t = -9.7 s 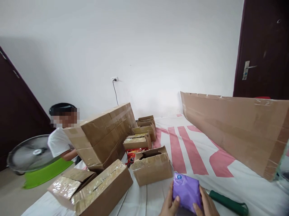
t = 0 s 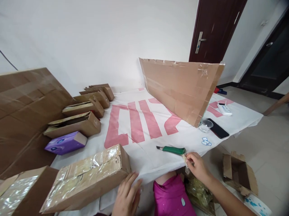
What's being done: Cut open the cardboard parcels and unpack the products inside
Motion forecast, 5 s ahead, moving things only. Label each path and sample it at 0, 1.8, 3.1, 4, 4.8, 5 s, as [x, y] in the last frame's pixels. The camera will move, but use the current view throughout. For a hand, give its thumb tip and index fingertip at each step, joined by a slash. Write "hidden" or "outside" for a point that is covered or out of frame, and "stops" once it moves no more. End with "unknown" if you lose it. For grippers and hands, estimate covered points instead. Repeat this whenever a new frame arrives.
small taped cardboard parcel: [88, 177] [88, 177] [118, 166] [128, 162] [130, 160] [132, 159]
green utility knife: [172, 149] [172, 149] [165, 146] [108, 160] [144, 149] [157, 156]
left hand: [135, 189]/[142, 181] [172, 166]/[173, 153] [85, 200]/[85, 188] [102, 183]/[100, 173] [102, 181]/[100, 169] [104, 179]/[93, 168]

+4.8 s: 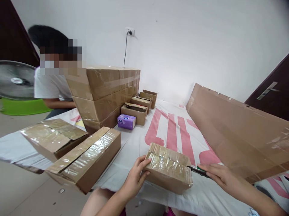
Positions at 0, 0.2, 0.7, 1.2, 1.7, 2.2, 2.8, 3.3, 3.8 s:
green utility knife: [201, 172] [211, 189] [204, 185] [204, 195] stops
pink and blue wet wipes pack: hidden hidden hidden hidden [166, 167] [166, 167] [163, 164] [161, 159] [163, 161]
left hand: [146, 170]/[151, 160] [146, 169]/[146, 154] [148, 169]/[151, 159] [147, 170]/[150, 159] [145, 176]/[148, 167] [146, 172]/[149, 163] [147, 167]/[150, 168] [150, 168]/[151, 162] [151, 171]/[151, 164]
right hand: [207, 172]/[199, 166] [207, 179]/[196, 173] [205, 186]/[200, 178] [192, 172]/[192, 159] [189, 150]/[190, 147] [181, 159]/[177, 158] [174, 171]/[169, 164] [167, 165]/[168, 161] [175, 166]/[166, 160]

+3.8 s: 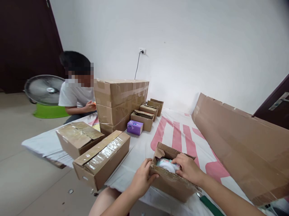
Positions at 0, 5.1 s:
small taped cardboard parcel: [174, 174] [177, 153]
green utility knife: [210, 205] [205, 196]
pink and blue wet wipes pack: [168, 166] [196, 173]
left hand: [157, 174]/[156, 167] [167, 157]/[166, 156]
right hand: [180, 171]/[172, 165] [202, 193]/[203, 188]

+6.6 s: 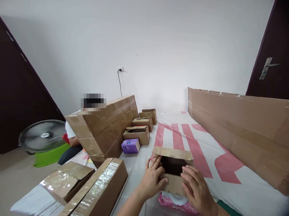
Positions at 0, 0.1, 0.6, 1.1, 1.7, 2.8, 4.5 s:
small taped cardboard parcel: [173, 170] [174, 168] [173, 166] [174, 154] [173, 148] [152, 157] [140, 149]
pink and blue wet wipes pack: [176, 202] [176, 202] [176, 202] [176, 202] [176, 202] [176, 202] [169, 165]
left hand: [166, 181]/[165, 175] [167, 182]/[164, 173] [165, 179]/[163, 168] [168, 160]/[165, 140] [170, 147]/[166, 147] [138, 165]/[134, 160] [161, 168]/[158, 160]
right hand: [185, 182]/[180, 174] [183, 183]/[177, 175] [180, 170]/[184, 163] [196, 155]/[190, 149] [179, 146]/[183, 141] [165, 158]/[166, 157] [174, 163]/[177, 154]

